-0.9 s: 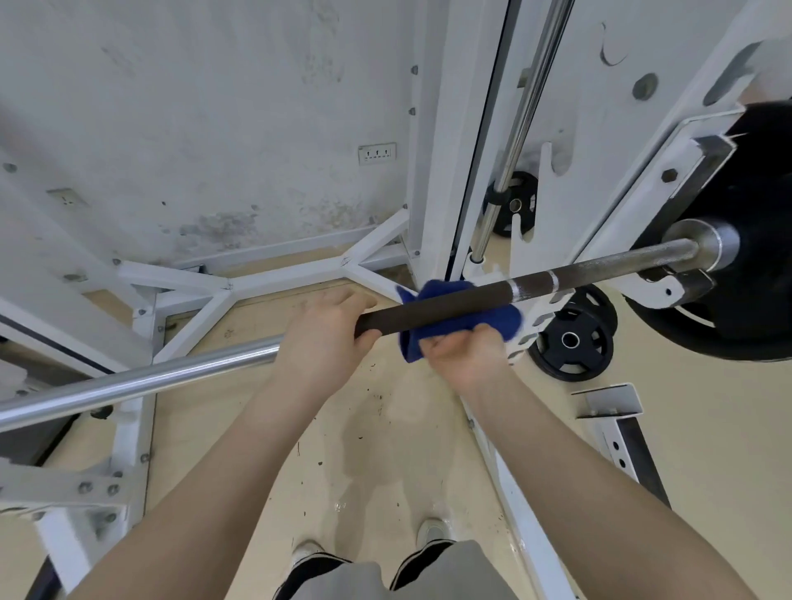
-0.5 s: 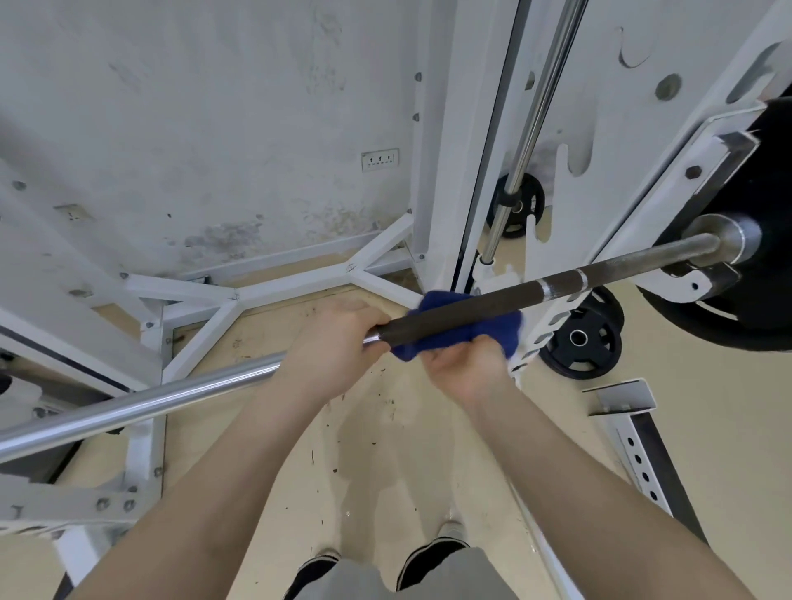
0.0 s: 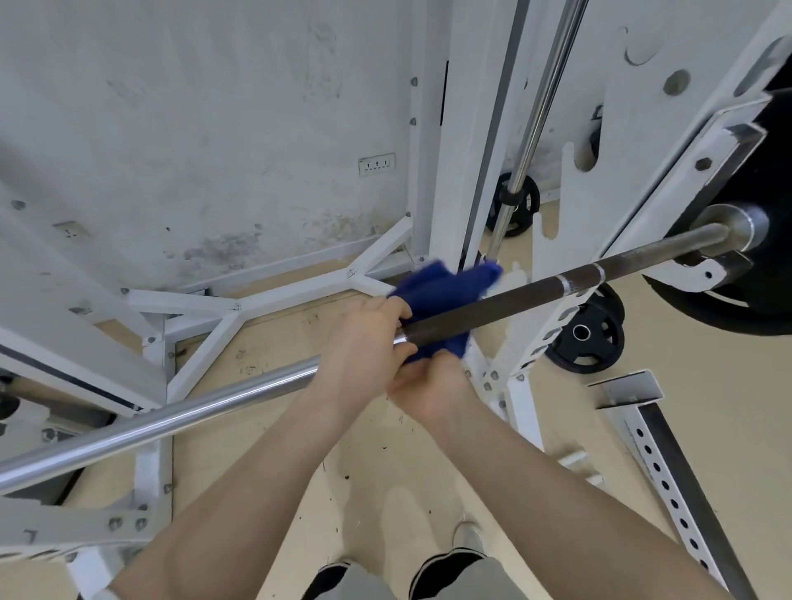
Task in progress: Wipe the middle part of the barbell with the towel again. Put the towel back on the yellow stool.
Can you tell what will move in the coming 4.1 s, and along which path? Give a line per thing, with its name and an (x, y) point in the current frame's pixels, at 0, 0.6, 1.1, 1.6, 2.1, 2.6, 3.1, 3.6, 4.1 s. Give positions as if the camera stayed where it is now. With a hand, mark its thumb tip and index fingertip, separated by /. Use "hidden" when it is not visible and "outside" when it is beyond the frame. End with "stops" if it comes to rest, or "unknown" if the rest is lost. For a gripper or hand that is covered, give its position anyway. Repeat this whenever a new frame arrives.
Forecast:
blue towel: (437, 303) (440, 337) (528, 310) (598, 255) (557, 301) (343, 524) (364, 571) outside outside
left hand: (414, 335)/(412, 309) (409, 334)/(406, 324) (512, 299)/(507, 270) (520, 304)/(521, 281) (507, 300)/(507, 280) (334, 403)/(350, 363) (375, 565)/(375, 563) outside outside
right hand: (417, 336)/(403, 324) (474, 332)/(474, 324) (546, 304)/(549, 296) (630, 258)/(629, 260) (556, 291)/(553, 287) (363, 454)/(328, 428) (379, 542)/(359, 546) outside outside

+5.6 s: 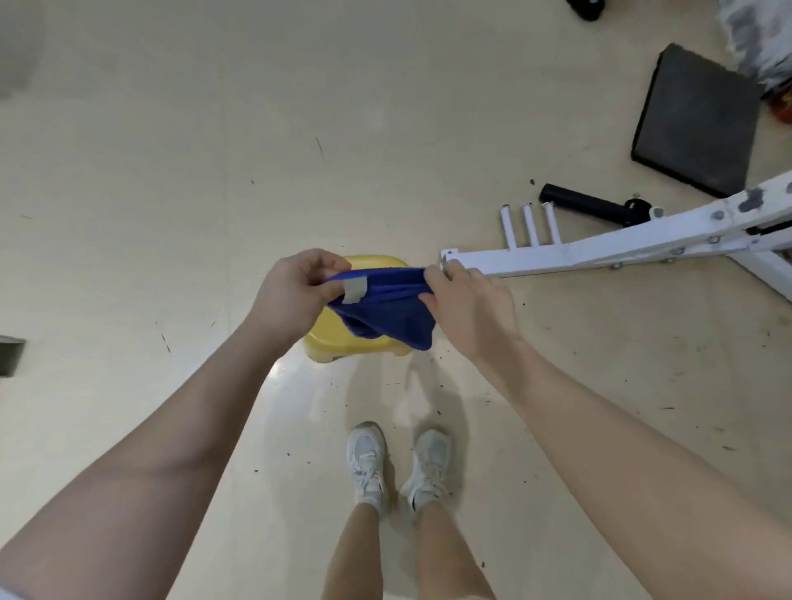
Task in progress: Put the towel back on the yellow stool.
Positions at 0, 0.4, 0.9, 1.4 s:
blue towel: (387, 306) (371, 307) (369, 328) (373, 335)
left hand: (339, 287)/(351, 275) (344, 325)/(355, 318) (348, 347)/(335, 341) (353, 346)/(362, 358)
right hand: (430, 299)/(444, 288) (418, 323)/(417, 318) (394, 349)/(398, 345) (394, 343)/(393, 352)

